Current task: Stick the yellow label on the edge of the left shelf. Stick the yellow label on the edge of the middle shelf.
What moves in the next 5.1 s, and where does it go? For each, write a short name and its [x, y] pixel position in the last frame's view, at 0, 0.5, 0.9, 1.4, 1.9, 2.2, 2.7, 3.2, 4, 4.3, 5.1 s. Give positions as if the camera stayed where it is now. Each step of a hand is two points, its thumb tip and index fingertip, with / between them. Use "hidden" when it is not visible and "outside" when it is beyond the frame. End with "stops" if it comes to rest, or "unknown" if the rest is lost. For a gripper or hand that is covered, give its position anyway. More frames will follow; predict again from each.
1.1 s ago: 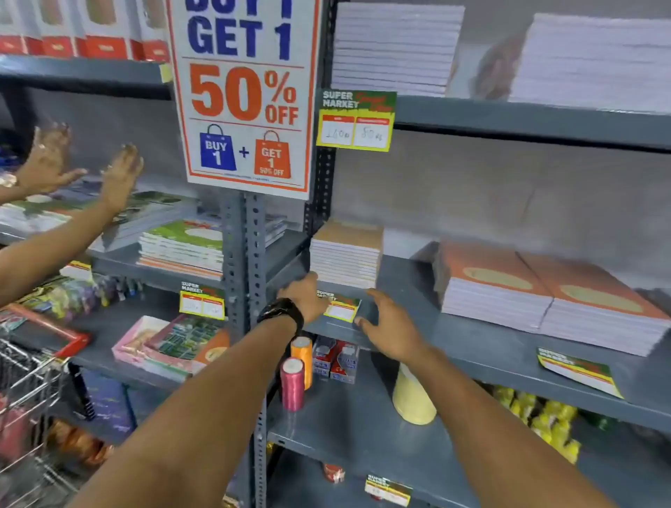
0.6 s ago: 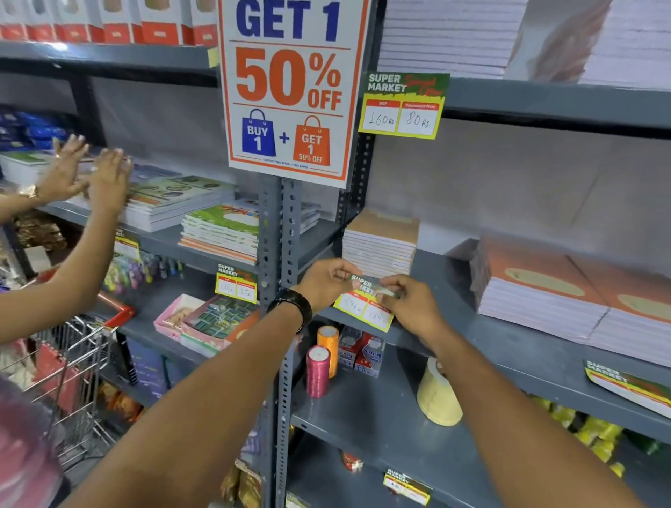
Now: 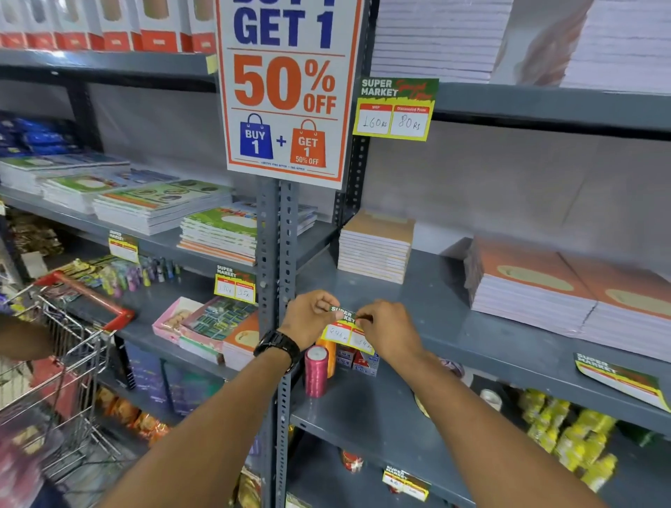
yellow supermarket price label: [621, 380] [621, 380] [621, 380] [627, 382] [634, 383] [639, 380] [633, 425] [618, 416] [608, 411] [599, 410] [621, 419]
left hand: [342, 317]/[338, 310] [343, 315]/[339, 310] [337, 319]/[341, 301] [487, 331]/[491, 312] [607, 377]/[573, 329] [610, 364]/[606, 344] [606, 405]/[607, 405] [594, 403]/[592, 394] [601, 399]/[581, 382] [581, 395]/[578, 383] outside
right hand: [364, 318]/[356, 319] [360, 317]/[362, 317] [359, 320]/[366, 312] [577, 340]/[584, 334] [645, 389]/[643, 365] [634, 379]/[629, 366] [644, 422]/[632, 409] [640, 416]/[625, 406] [630, 414]/[640, 402] [620, 411]/[636, 401] outside

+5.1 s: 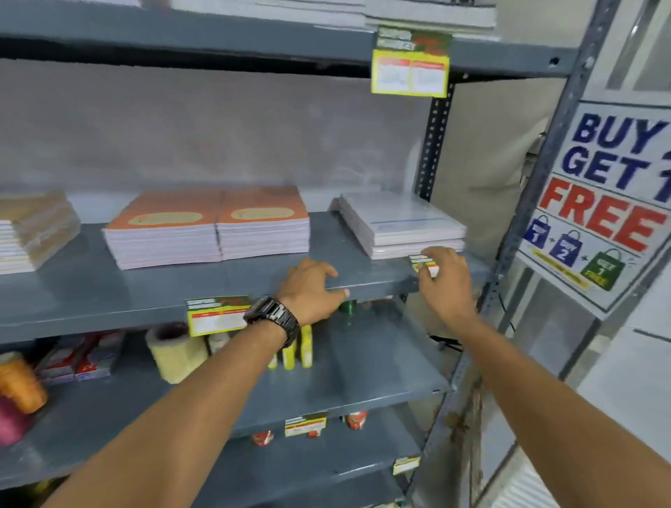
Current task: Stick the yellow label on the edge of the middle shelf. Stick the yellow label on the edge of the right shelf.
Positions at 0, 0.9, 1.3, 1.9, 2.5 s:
yellow supermarket price label: [424, 265] [429, 273] [431, 293] [424, 294] [422, 293]
left hand: [347, 292]/[336, 277] [418, 258]/[416, 263] [428, 277]/[426, 279] [425, 281]/[422, 283] [425, 279]/[418, 273]
right hand: [424, 268]/[424, 257] [444, 257]/[442, 251] [449, 279]/[450, 271] stops

